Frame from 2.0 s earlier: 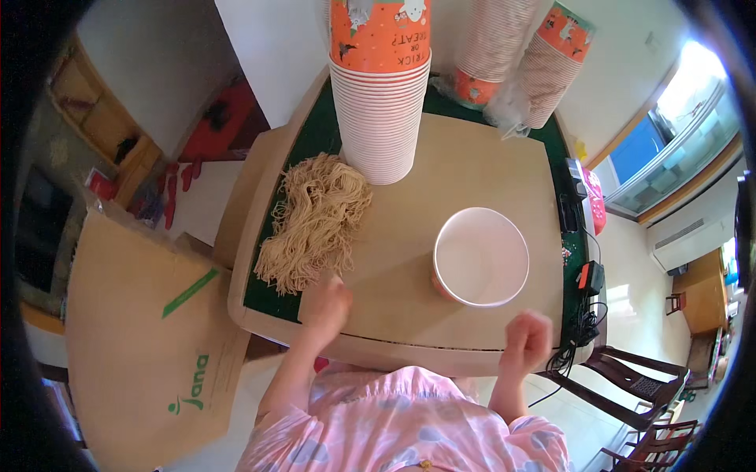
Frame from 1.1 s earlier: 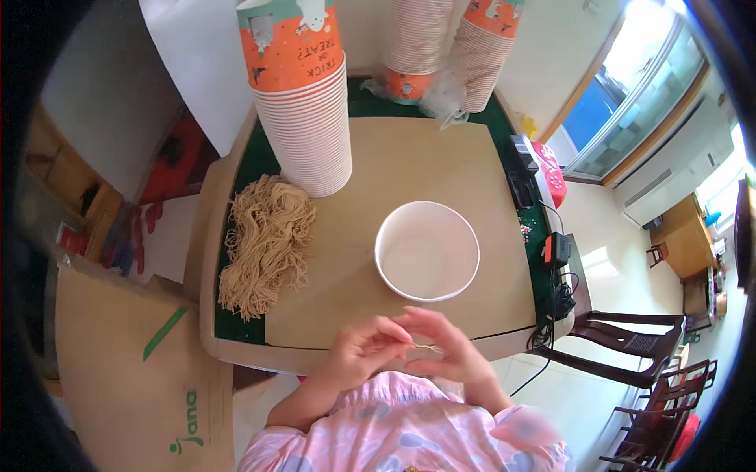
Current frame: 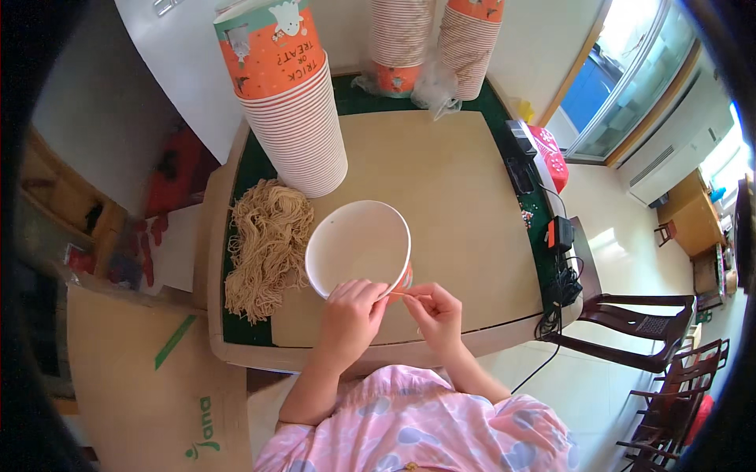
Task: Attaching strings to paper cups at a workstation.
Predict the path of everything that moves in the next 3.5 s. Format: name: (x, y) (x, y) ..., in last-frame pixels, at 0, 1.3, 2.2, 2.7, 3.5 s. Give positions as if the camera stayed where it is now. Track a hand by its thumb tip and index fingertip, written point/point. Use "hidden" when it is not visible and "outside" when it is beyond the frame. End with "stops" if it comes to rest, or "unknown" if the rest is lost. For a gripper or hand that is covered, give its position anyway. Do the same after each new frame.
piece of tan twine: (399, 294) (406, 287) (403, 277) (406, 278) (402, 286)
left hand: (387, 301)/(385, 292) (399, 296)/(399, 276) (395, 281)/(392, 277) (400, 274)/(386, 237) (413, 262)/(412, 282)
right hand: (406, 299)/(407, 296) (409, 287)/(412, 287) (414, 286)/(414, 257) (411, 278)/(411, 246) (411, 279)/(410, 274)

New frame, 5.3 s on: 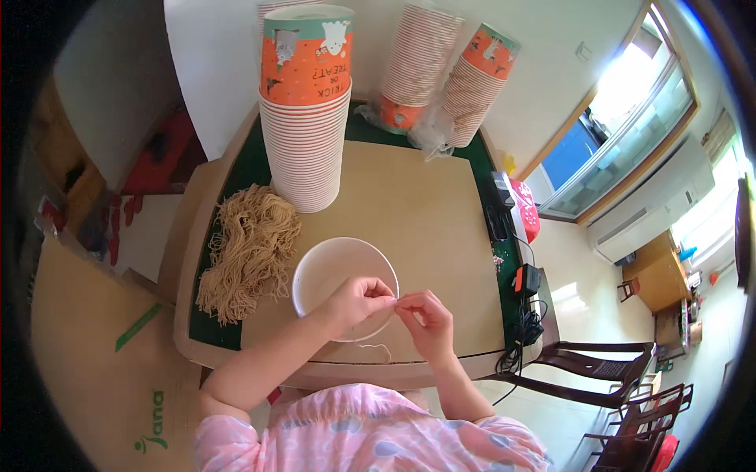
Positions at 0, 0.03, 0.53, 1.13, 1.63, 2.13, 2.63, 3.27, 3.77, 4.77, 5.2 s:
orange paper cup with white interior: (344, 283) (343, 284) (338, 294) (336, 296) (338, 295) (343, 288) stops
left hand: (395, 302)/(393, 303) (394, 303)/(392, 303) (387, 322)/(383, 319) (384, 320)/(382, 319) (381, 318)/(380, 315) (379, 315)/(378, 311) (378, 317)/(382, 310) (376, 317)/(377, 311) (379, 318)/(376, 314) (377, 316)/(376, 313) (374, 314)/(372, 311)
right hand: (397, 309)/(398, 305) (397, 309)/(398, 305) (392, 312)/(410, 293) (392, 319)/(408, 291) (389, 318)/(404, 291) (390, 316)/(402, 290) (390, 315)/(397, 293) (388, 318)/(390, 312) (389, 317)/(390, 311) (386, 316)/(386, 314) (386, 317)/(385, 308)

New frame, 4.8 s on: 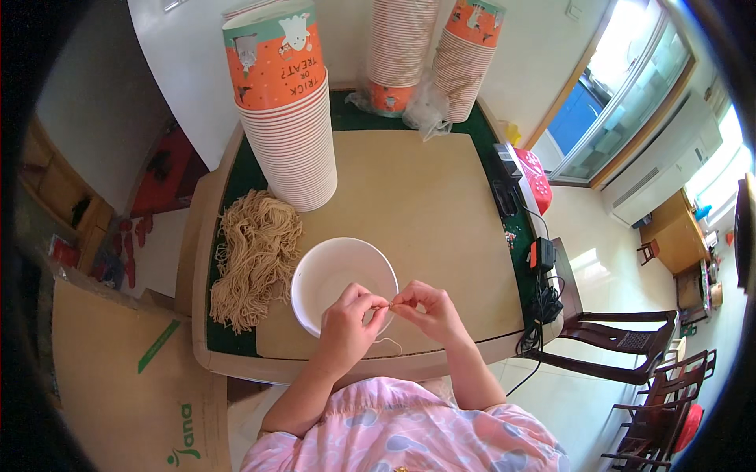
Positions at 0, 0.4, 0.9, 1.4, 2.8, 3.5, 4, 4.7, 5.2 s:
left hand: (383, 311)/(382, 308) (381, 309)/(378, 306) (374, 306)/(371, 299) (375, 312)/(373, 302) (380, 308)/(378, 301) (372, 304)/(374, 291) (381, 303)/(377, 301) (385, 303)/(381, 298) (385, 310)/(385, 311)

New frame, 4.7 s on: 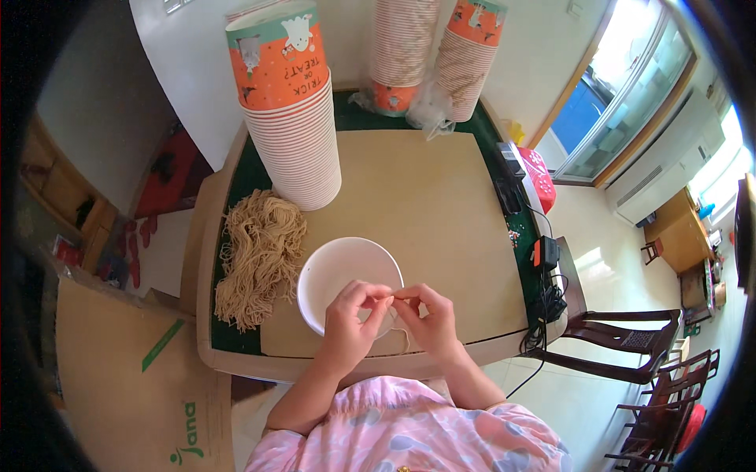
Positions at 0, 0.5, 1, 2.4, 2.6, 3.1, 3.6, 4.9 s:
orange paper cup with white interior: (350, 286) (350, 285) (349, 285) (406, 250) (406, 250) (406, 250) (406, 250) (385, 249)
piece of tan twine: (393, 308) (396, 313) (391, 310) (385, 305) (386, 302) (392, 303) (387, 301) (402, 294)
left hand: (389, 300)/(384, 296) (389, 308)/(389, 309) (376, 307)/(381, 312) (399, 342)/(415, 322) (395, 342)/(409, 331) (400, 345)/(409, 337) (392, 343)/(396, 337) (398, 297)/(408, 284)
right hand: (392, 303)/(396, 297) (398, 308)/(400, 304) (406, 305)/(406, 300) (401, 338)/(392, 331) (425, 325)/(420, 322) (435, 317)/(434, 314) (433, 313)/(432, 308) (408, 300)/(408, 305)

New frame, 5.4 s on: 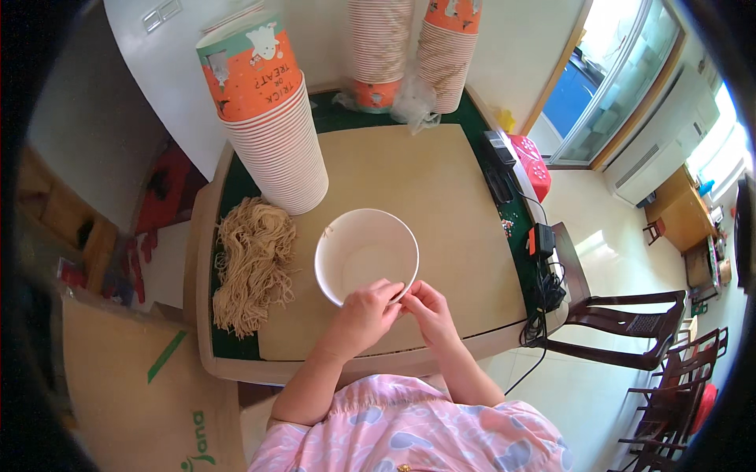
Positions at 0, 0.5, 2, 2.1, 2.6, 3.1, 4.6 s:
orange paper cup with white interior: (366, 257) (364, 258) (361, 267) (361, 267) (366, 267) (350, 271) (347, 279)
piece of tan twine: (399, 302) (396, 288) (398, 282) (391, 285) (389, 291) (400, 286) (396, 296)
left hand: (396, 304)/(402, 285) (393, 295)/(395, 278) (402, 267)/(398, 283) (402, 263)/(395, 287) (403, 286)/(390, 299) (402, 287)/(399, 289) (390, 300)/(388, 297)
right hand: (403, 294)/(401, 295) (411, 301)/(408, 290) (403, 288)/(405, 282) (397, 292)/(397, 286) (390, 299)/(388, 295) (402, 292)/(405, 288) (397, 302)/(412, 270)

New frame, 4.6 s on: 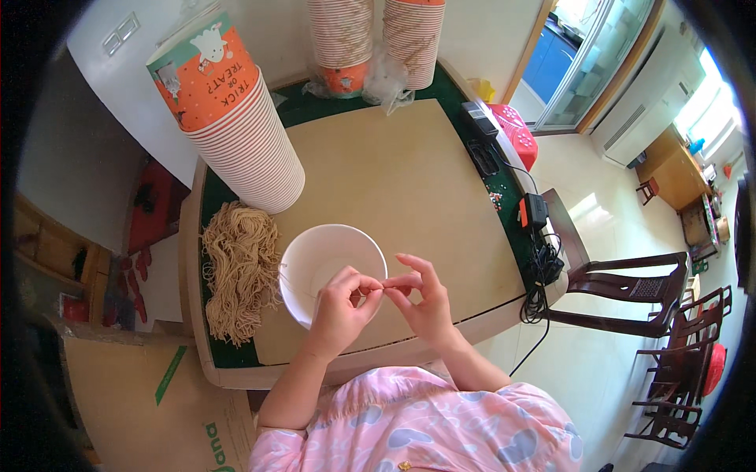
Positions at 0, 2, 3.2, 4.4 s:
left hand: (378, 292)/(376, 289) (367, 289)/(365, 288) (369, 291)/(366, 287) (366, 281)/(365, 283)
right hand: (386, 293)/(398, 258) (380, 296)/(381, 284) stops

